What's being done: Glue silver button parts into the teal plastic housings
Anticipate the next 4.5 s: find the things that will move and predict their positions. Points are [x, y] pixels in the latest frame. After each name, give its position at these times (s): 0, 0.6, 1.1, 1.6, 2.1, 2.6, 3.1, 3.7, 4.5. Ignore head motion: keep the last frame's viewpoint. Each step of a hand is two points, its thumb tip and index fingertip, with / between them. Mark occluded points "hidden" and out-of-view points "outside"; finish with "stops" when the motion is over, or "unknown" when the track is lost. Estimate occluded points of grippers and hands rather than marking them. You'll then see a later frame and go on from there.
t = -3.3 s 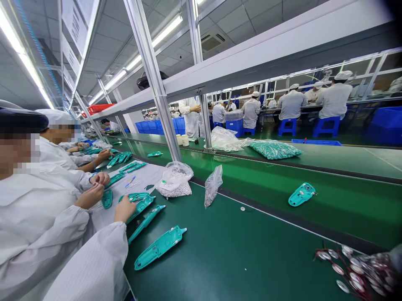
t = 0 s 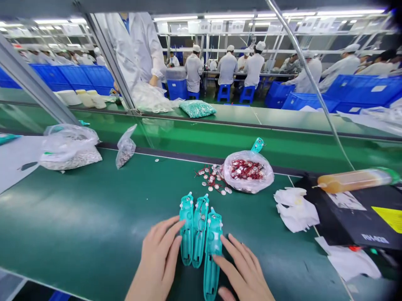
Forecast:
teal plastic housing: [187, 227] [187, 225] [188, 232] [186, 232] [185, 227] [160, 231] [126, 160] [121, 165] [125, 159]
teal plastic housing: [212, 253] [215, 255] [214, 256] [223, 264] [217, 262] [213, 249] stops
left hand: [177, 242]/[188, 221] [189, 235]/[206, 220] [184, 231]/[197, 218] [181, 232]/[190, 216] [177, 225]/[185, 212] [155, 218]/[160, 217] [104, 169]/[124, 167] [101, 172]/[113, 175] [111, 175]/[122, 173]
right hand: [218, 286]/[211, 258] [227, 277]/[215, 255] [226, 278]/[217, 253] [229, 272]/[224, 261] [222, 267]/[220, 269] [168, 215]/[172, 220] [144, 162]/[142, 165] [135, 165]/[136, 169] [129, 159]/[134, 164]

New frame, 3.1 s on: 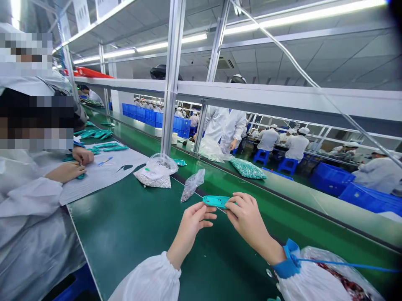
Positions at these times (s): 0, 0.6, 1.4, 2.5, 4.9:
teal plastic housing: [218, 201] [216, 205] [217, 200] [218, 213] hidden
left hand: [211, 205]/[214, 207] [207, 207]/[207, 211] [205, 210]/[206, 211] [208, 210]/[208, 216] [278, 275]/[280, 272]
right hand: [228, 209]/[225, 211] [225, 210]/[222, 213] [224, 203]/[221, 207] [225, 219]/[224, 221] unknown

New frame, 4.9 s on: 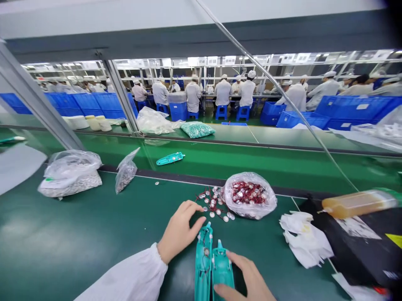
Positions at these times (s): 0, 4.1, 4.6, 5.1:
teal plastic housing: [203, 263] [211, 161] [248, 164] [248, 164]
left hand: [200, 217]/[202, 213] [199, 158]/[195, 158] [237, 283]/[242, 225] [249, 286]/[247, 238]

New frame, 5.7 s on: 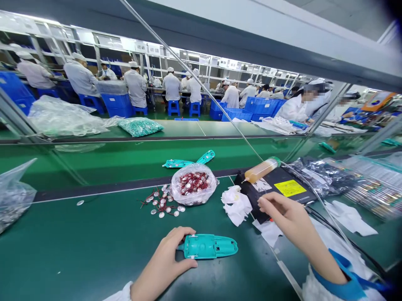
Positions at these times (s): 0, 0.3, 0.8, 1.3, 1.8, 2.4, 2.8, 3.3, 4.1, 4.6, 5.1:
teal plastic housing: [209, 246] [211, 246] [212, 244] [212, 245] [212, 245] [212, 244] [212, 244] [213, 245] [213, 245] [214, 247] [215, 252]
amber glue syringe with green cap: [262, 170] [263, 169] [269, 167] [278, 164] [275, 166] [286, 179] [290, 184] [296, 187] [295, 198] [323, 186] [246, 214]
left hand: [194, 264]/[198, 237] [199, 263]/[200, 240] [199, 258]/[200, 238] [197, 256]/[198, 238] [197, 256]/[199, 238] [198, 256]/[200, 238] [198, 256]/[200, 239] [199, 257]/[202, 239] [199, 258]/[202, 239] [201, 262]/[202, 243] [203, 273]/[200, 253]
right hand: [261, 199]/[260, 206] [269, 164]/[270, 171] unknown

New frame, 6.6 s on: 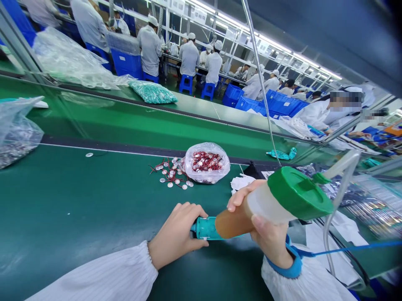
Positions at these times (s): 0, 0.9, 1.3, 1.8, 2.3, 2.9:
amber glue syringe with green cap: [267, 205] [271, 215] [275, 212] [277, 214] [275, 215] [274, 211]
right hand: [253, 214]/[250, 196] [259, 220]/[257, 199] [268, 213]/[263, 193] [270, 221]/[265, 198] [271, 224]/[267, 199] [276, 216]/[268, 195]

